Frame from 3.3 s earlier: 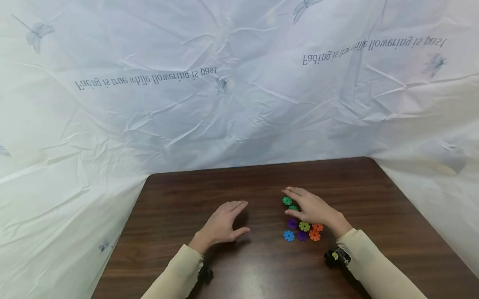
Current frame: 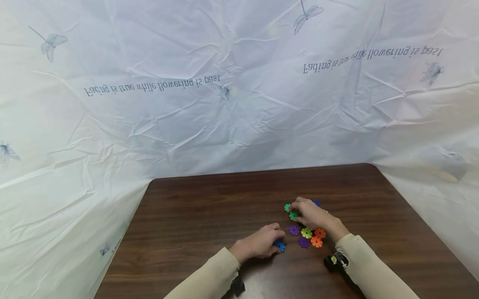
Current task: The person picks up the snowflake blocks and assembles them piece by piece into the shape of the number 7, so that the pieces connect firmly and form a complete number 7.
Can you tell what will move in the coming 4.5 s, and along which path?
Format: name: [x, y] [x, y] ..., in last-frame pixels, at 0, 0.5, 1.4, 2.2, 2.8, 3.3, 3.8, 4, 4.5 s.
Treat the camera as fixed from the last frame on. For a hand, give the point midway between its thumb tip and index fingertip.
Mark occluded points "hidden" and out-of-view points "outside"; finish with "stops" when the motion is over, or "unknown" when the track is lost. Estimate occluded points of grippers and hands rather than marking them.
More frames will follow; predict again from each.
light blue snowflake block: [281, 246] [276, 242] [263, 220] [262, 214] [259, 211] [261, 211] stops
dark green snowflake block: [293, 216] [292, 212] [285, 207] [273, 205] [265, 207] stops
left hand: [286, 251] [280, 244] [266, 218] [264, 212] stops
right hand: [294, 217] [294, 214] [287, 209] [278, 208] [271, 209] stops

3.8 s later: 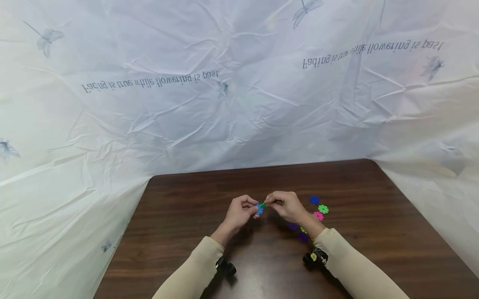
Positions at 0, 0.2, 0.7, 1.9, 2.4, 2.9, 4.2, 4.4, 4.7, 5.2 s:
mint green snowflake block: [287, 204] [287, 204] [287, 204] [287, 204] [287, 203] [284, 202] [270, 197] stops
right hand: [269, 206] [268, 205] [268, 206] [286, 204] [287, 208] [284, 203] [272, 197] stops

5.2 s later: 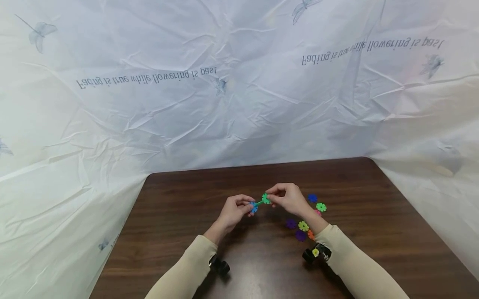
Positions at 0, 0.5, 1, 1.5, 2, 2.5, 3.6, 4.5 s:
right hand: [268, 197] [268, 197] [267, 197] [268, 199] [276, 192] [296, 189] [310, 197] [311, 198]

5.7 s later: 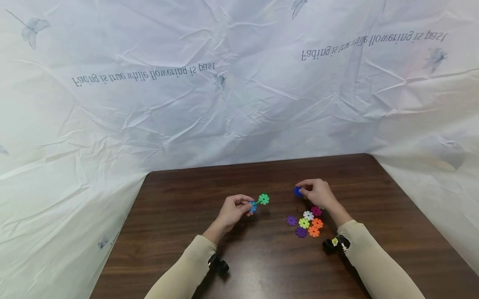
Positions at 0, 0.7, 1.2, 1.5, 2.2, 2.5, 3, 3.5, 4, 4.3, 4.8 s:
dark blue snowflake block: [298, 191] [288, 191] [282, 192] [279, 194] [272, 197] stops
right hand: [302, 190] [291, 191] [287, 193] [283, 194] [276, 196] [277, 195] [278, 197] [276, 197] stops

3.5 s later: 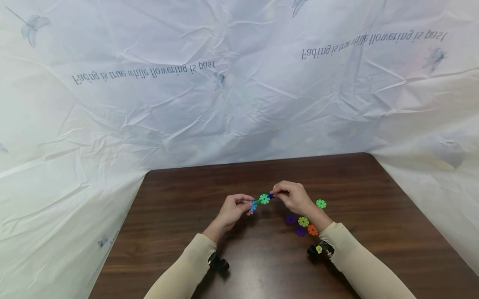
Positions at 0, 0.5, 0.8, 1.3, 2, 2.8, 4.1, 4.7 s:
right hand: [275, 195] [274, 196] [273, 196] [273, 198] [280, 194] [297, 191] [320, 203] [322, 205]

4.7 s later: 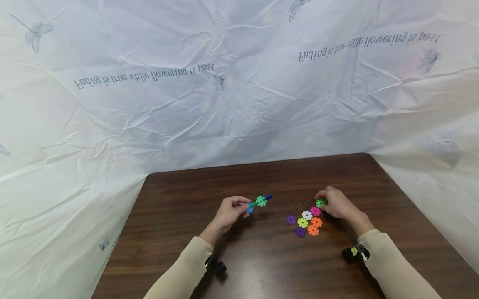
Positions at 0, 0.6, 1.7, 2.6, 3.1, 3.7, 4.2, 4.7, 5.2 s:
light green snowflake block: [320, 203] [297, 194] [277, 191] stops
right hand: [321, 205] [299, 195] [280, 190] [276, 192] stops

